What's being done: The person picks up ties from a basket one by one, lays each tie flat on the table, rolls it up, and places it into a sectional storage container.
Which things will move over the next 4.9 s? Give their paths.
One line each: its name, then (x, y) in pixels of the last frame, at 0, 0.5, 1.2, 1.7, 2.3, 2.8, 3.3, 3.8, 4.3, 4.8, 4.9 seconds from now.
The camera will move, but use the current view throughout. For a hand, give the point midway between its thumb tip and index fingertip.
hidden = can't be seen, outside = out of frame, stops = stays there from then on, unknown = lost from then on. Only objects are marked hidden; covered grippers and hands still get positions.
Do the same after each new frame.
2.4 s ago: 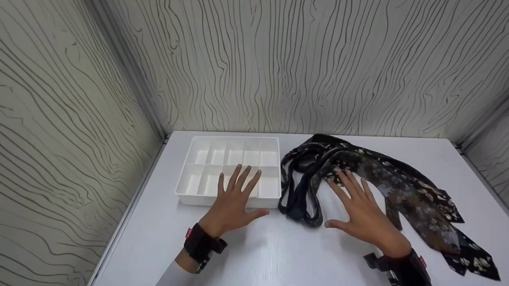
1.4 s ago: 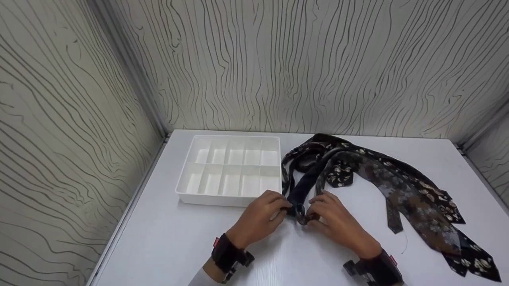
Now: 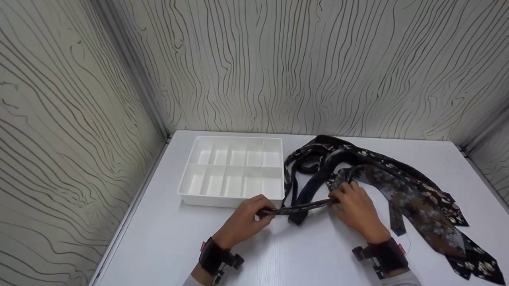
brown and grey floral tie: (372, 176) (361, 181) (350, 196) (339, 200) (329, 217) (324, 222) (321, 236) (322, 236) (326, 238) (330, 237) (330, 237)
left hand: (281, 222) (270, 221) (247, 215) (237, 209) (226, 215) (215, 217) (205, 219) (203, 217) (211, 220) (214, 224) (217, 224)
right hand: (337, 208) (354, 198) (382, 198) (401, 208) (418, 225) (421, 229) (413, 248) (419, 246) (386, 247) (373, 245) (373, 243)

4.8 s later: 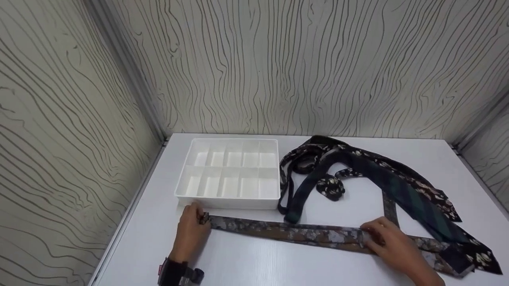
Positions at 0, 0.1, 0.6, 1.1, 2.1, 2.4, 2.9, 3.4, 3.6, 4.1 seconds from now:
brown and grey floral tie: (326, 236) (326, 235) (325, 235) (350, 234) (348, 237) (350, 236) (352, 237) (357, 237) stops
left hand: (212, 225) (214, 225) (220, 221) (236, 223) (247, 234) (250, 234) (252, 229) (262, 231) (263, 234) (266, 239)
right hand: (368, 242) (369, 241) (338, 241) (322, 245) (281, 243) (270, 242) (264, 246) (266, 236) (266, 236) (271, 243)

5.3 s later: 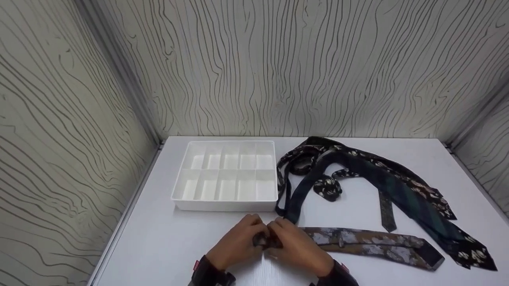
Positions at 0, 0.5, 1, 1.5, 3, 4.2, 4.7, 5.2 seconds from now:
brown and grey floral tie: (344, 240) (343, 241) (340, 242) (340, 242) (333, 242) (326, 239) (324, 239) (282, 240)
left hand: (272, 248) (275, 245) (276, 249) (279, 250) (283, 248) (287, 246) (287, 249) (288, 250)
right hand: (272, 246) (274, 245) (277, 248) (280, 247) (284, 245) (284, 248) stops

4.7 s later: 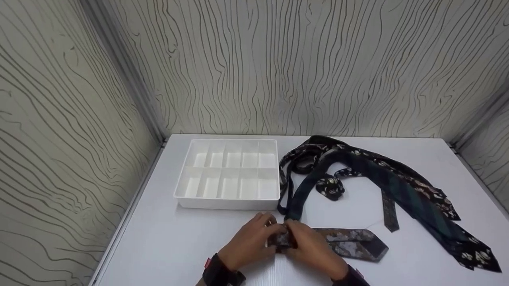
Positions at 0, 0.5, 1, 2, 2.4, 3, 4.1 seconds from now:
brown and grey floral tie: (326, 238) (284, 238) (285, 238) (287, 240) stops

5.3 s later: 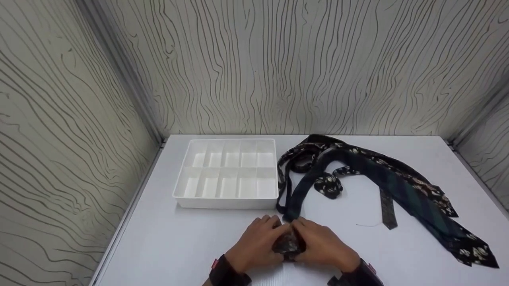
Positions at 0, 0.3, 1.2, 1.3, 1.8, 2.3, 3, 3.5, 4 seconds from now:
brown and grey floral tie: (288, 243) (287, 243) (283, 238) (283, 236) (281, 224) (268, 205) (232, 170) (227, 171) (228, 174)
left hand: (295, 249) (296, 248) (294, 234) (293, 232) (291, 225) (277, 212) (239, 178) (234, 179) (235, 183)
right hand: (294, 251) (293, 249) (294, 245) (294, 242) (291, 228) (290, 209) (281, 195) stops

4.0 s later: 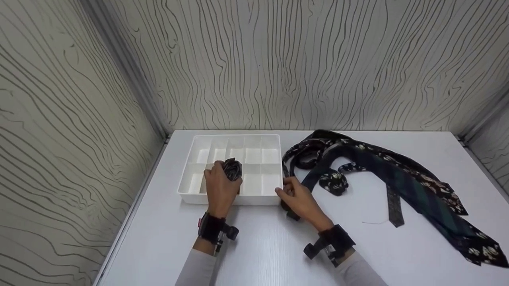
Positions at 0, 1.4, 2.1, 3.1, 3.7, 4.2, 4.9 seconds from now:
navy and green striped tie: (367, 159) (367, 159) (366, 163) (363, 173) (348, 185) (341, 194) (325, 204)
left hand: (239, 179) (240, 179) (302, 221) (268, 217) (244, 214) (231, 214) (213, 209)
right hand: (285, 193) (293, 194) (299, 212) (315, 205) (331, 203) (357, 196) (396, 215)

